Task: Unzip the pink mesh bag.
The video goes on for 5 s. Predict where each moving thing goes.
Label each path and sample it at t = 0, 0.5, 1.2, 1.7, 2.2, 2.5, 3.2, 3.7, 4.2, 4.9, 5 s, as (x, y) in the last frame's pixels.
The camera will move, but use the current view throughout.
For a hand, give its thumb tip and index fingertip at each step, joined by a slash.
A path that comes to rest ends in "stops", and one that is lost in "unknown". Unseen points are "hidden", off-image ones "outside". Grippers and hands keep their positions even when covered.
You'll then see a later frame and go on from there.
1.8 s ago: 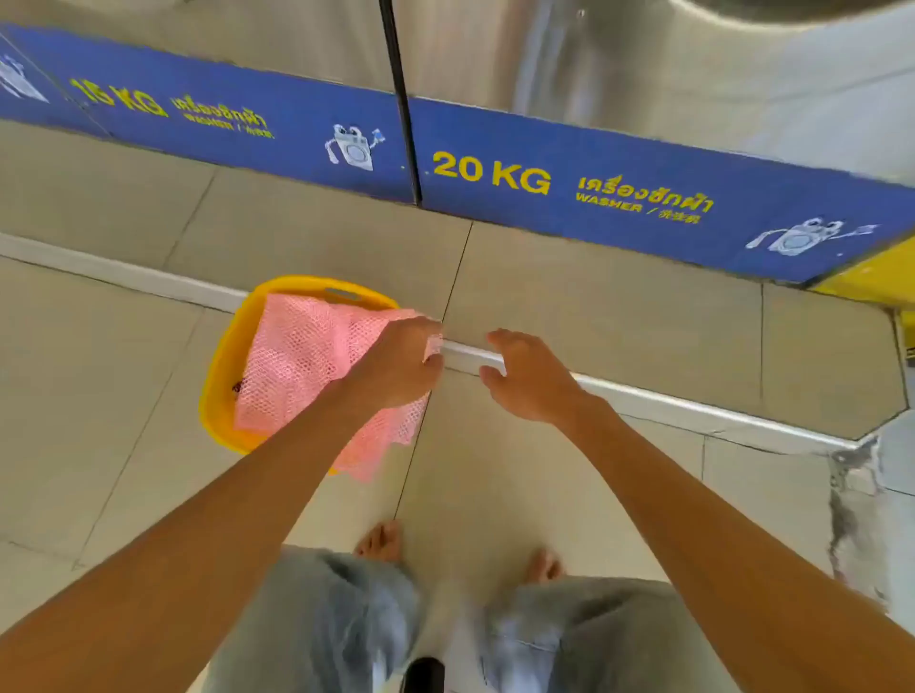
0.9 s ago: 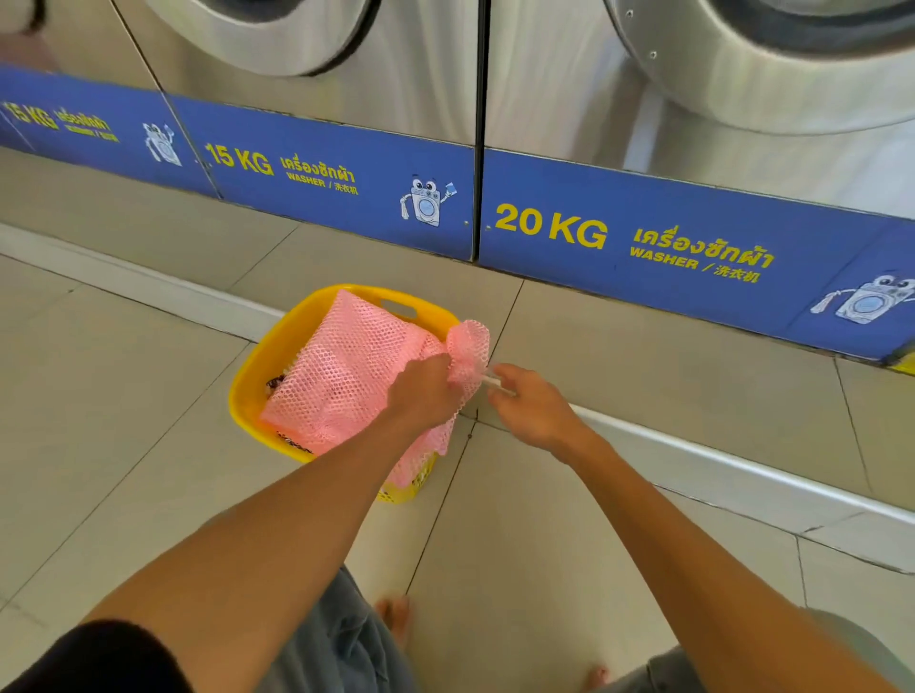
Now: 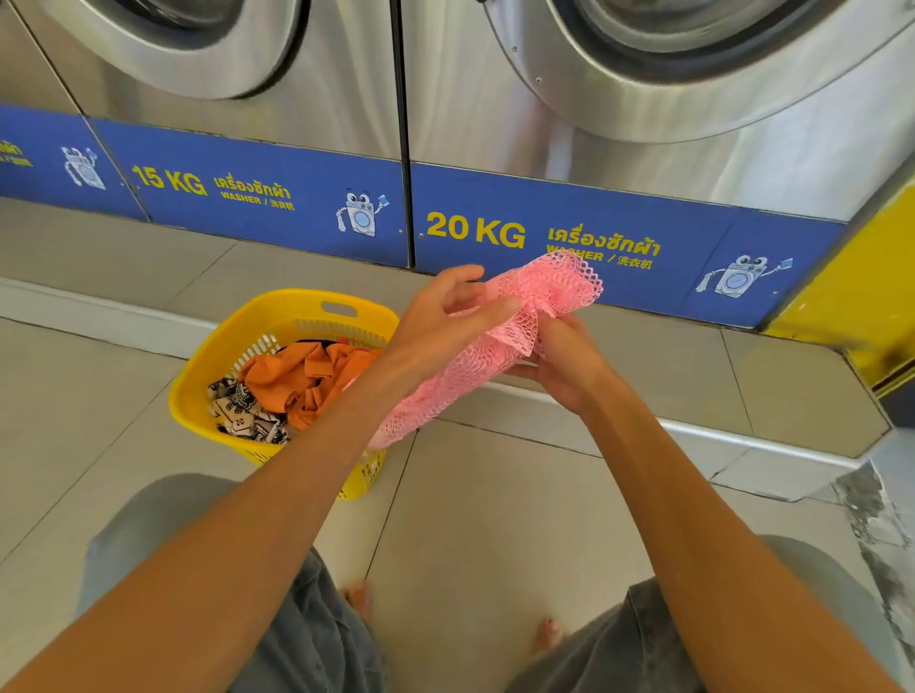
pink mesh bag: (486, 346) (495, 473) (484, 504) (483, 504) (491, 482) (497, 508) (510, 449) (521, 499) (530, 499) (514, 507) (511, 506)
left hand: (517, 302)/(490, 270) (502, 435)/(487, 430) (444, 460)/(446, 458) (432, 464)/(452, 447) (428, 454)/(432, 469) (468, 503)/(446, 471) (396, 482)/(388, 470) (439, 519)/(434, 488) (437, 510)/(440, 494) (421, 528)/(420, 512) (424, 528)/(422, 508)
right hand: (512, 312)/(498, 304) (507, 403)/(507, 419) (510, 449)/(535, 427) (505, 487)/(490, 480) (535, 444)/(542, 438) (470, 474)/(483, 500) (584, 403)/(581, 417) (565, 476)/(579, 458) (433, 492)/(439, 487) (478, 459)/(471, 439) (475, 452)/(468, 435)

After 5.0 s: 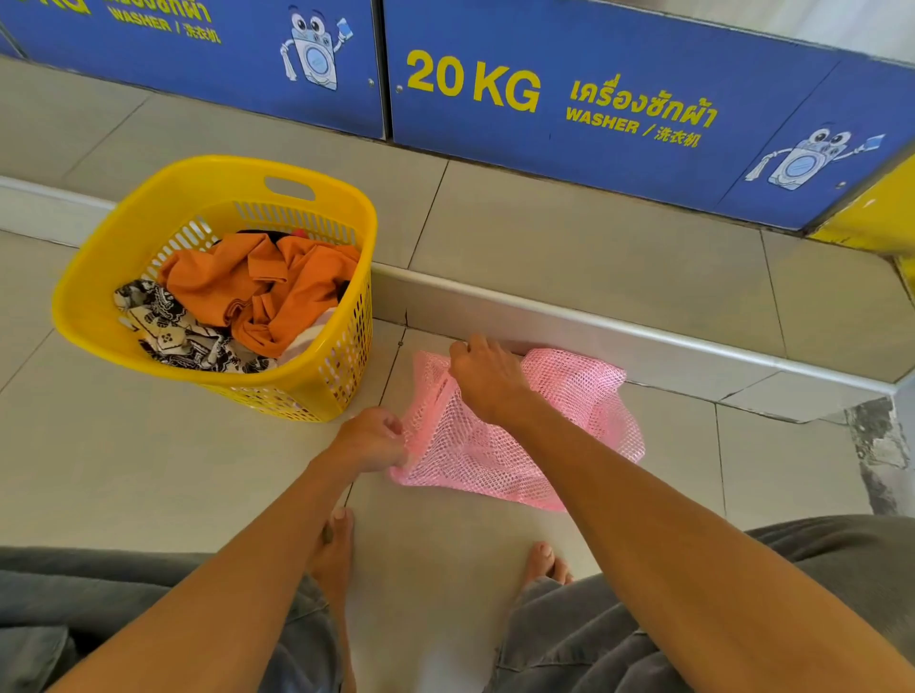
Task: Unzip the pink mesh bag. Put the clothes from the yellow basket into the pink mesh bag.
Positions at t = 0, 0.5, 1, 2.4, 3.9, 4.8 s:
pink mesh bag: (508, 433) (501, 438) (497, 440) (489, 433) (474, 423) (454, 411)
orange garment: (260, 286) (260, 286) (260, 286) (260, 286) (260, 286) (278, 278)
left hand: (409, 461)/(406, 437) (436, 435)/(411, 432) (455, 409)/(430, 415) (441, 341)/(428, 361) (423, 443)/(395, 376) (340, 303)/(287, 235)
right hand: (468, 374)/(461, 355) (481, 362)/(469, 350) (478, 341)/(468, 342) (435, 403)/(452, 401) (514, 333)/(498, 324) (480, 305)/(462, 303)

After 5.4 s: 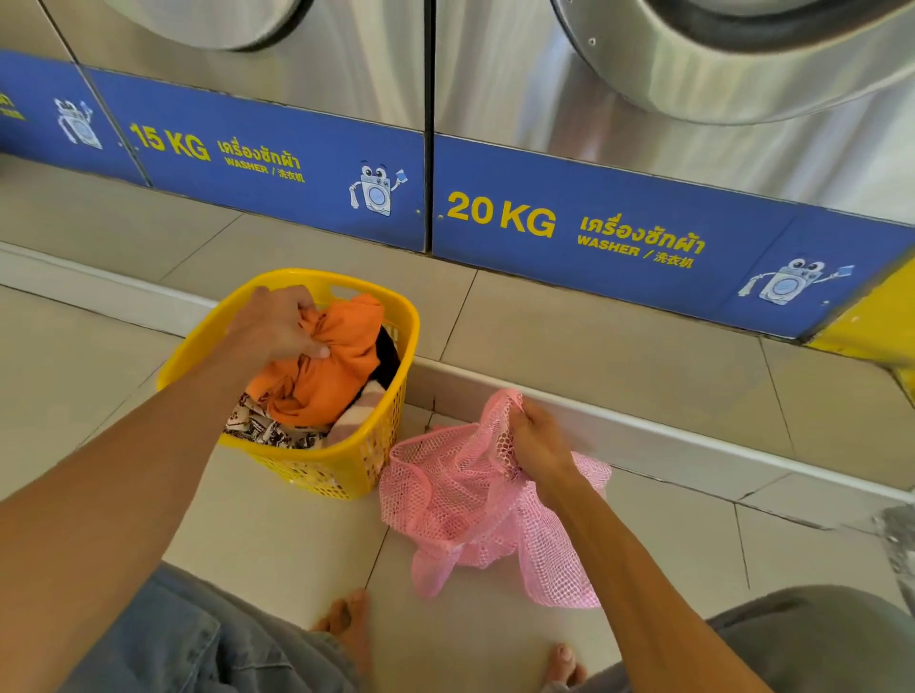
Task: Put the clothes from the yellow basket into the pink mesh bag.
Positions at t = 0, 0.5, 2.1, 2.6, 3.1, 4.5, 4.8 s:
pink mesh bag: (486, 503) (490, 514) (568, 526) (562, 490) (509, 491) (474, 508) (474, 521)
orange garment: (322, 364) (340, 376) (496, 538) (509, 497) (520, 463) (474, 481) (474, 481)
black garment: (385, 357) (385, 357) (385, 357) (385, 357) (385, 357) (353, 353) (333, 293)
left hand: (332, 356)/(313, 317) (338, 323)/(362, 306) (507, 485)/(511, 477) unknown
right hand: (517, 409)/(501, 403) (522, 409)/(509, 379) (528, 409)/(514, 380) (543, 415)/(527, 397) (567, 402)/(552, 382) (514, 412)/(494, 397) (518, 416)/(497, 401)

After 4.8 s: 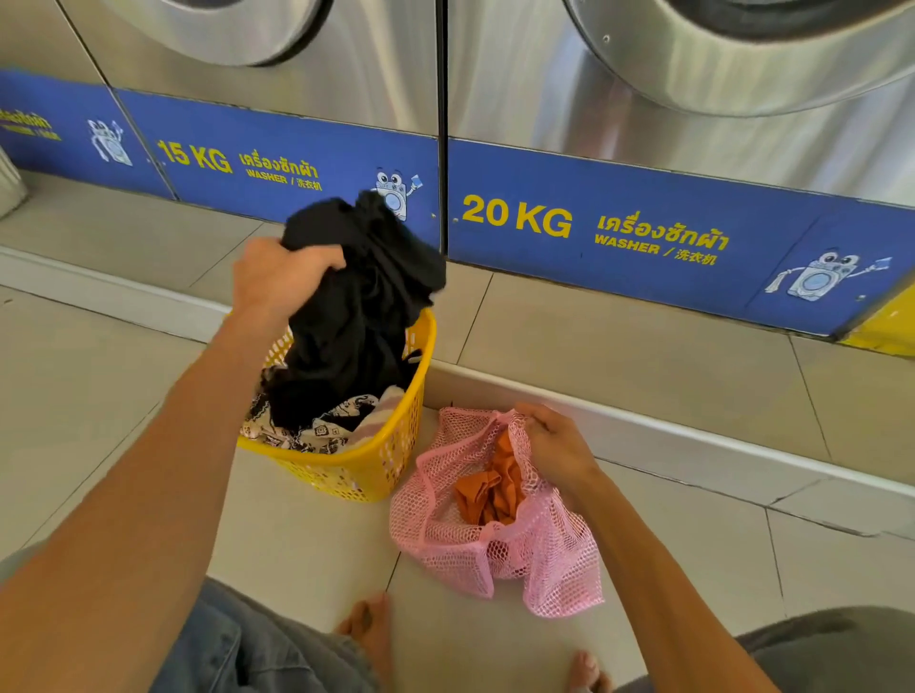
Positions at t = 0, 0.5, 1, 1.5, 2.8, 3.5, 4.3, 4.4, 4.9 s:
pink mesh bag: (493, 526) (494, 524) (492, 513) (495, 521) (547, 521) (543, 488) (506, 517) stops
black garment: (350, 300) (380, 369) (381, 357) (356, 245) (542, 511) (534, 476) (504, 486) stops
white and mauve striped cloth: (377, 417) (377, 417) (377, 417) (377, 417) (377, 417) (377, 417) (377, 417) (377, 417) (346, 386)
left hand: (345, 255)/(318, 268) (356, 395)/(341, 341) (380, 429)/(375, 366) (313, 229)/(306, 229) (538, 510)/(518, 497) (568, 490)/(549, 459) (403, 360)/(419, 346) (392, 402)/(390, 363) (350, 353)/(346, 357)
right hand: (536, 419)/(515, 404) (540, 419)/(518, 404) (540, 417)/(519, 402) (545, 412)/(523, 401) (555, 417)/(541, 402) (585, 383)/(572, 361) (525, 408)/(514, 393) (522, 400)/(508, 383) (535, 396)/(520, 379)

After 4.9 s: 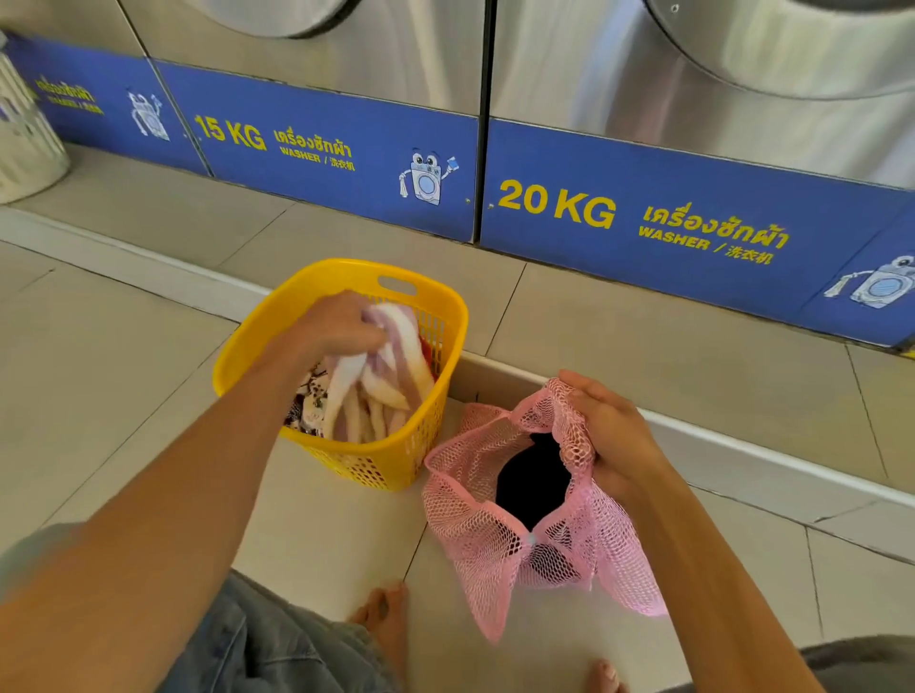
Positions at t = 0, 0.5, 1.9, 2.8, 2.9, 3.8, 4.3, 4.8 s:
pink mesh bag: (536, 514) (541, 511) (573, 515) (543, 513) (549, 514) (541, 511) (546, 516) (567, 553)
white and mauve striped cloth: (375, 374) (403, 401) (578, 540) hidden hidden hidden hidden hidden
black and cream patterned garment: (306, 400) (306, 400) (306, 400) (306, 400) (334, 390) (367, 407) (373, 266) (558, 454)
left hand: (379, 340)/(375, 345) (455, 357)/(443, 367) (601, 511)/(607, 518) (378, 443)/(374, 394) (384, 440)/(379, 405) (371, 415)/(358, 377) (319, 261)/(323, 249) (535, 415)/(533, 413)
right hand: (571, 397)/(555, 378) (583, 401)/(568, 381) (622, 409)/(604, 388) (536, 400)/(519, 380) (535, 404)/(517, 385) (552, 401)/(540, 386) (577, 403)/(564, 385) (615, 397)/(594, 387)

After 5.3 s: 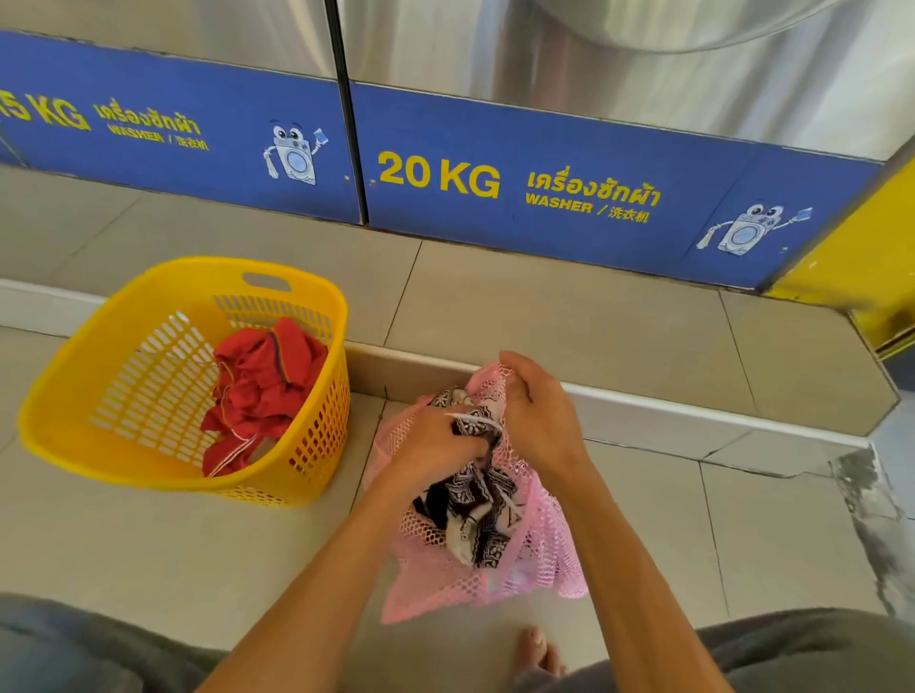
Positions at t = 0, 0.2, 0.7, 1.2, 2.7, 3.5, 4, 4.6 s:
pink mesh bag: (479, 522) (475, 513) (480, 505) (464, 524) (467, 521) (461, 494) (461, 523) (501, 552)
black and cream patterned garment: (472, 486) (463, 484) (477, 491) (460, 500) (460, 500) (460, 500) (460, 500) hidden
red garment with dark trim: (266, 383) (266, 383) (266, 383) (266, 383) (204, 343) (246, 405) (183, 307) (477, 430)
left hand: (482, 444)/(488, 430) (490, 515)/(481, 480) (522, 513)/(511, 471) (326, 328)/(339, 318) (158, 292)/(177, 280) (295, 409)/(303, 378) (160, 291)/(166, 247) (471, 441)/(462, 407)
right hand: (518, 375)/(501, 350) (496, 382)/(481, 359) (526, 395)/(508, 375) (491, 392)/(474, 375) (473, 396)/(452, 378) (469, 391)/(450, 378) (489, 394)/(466, 378) (542, 379)/(530, 350)

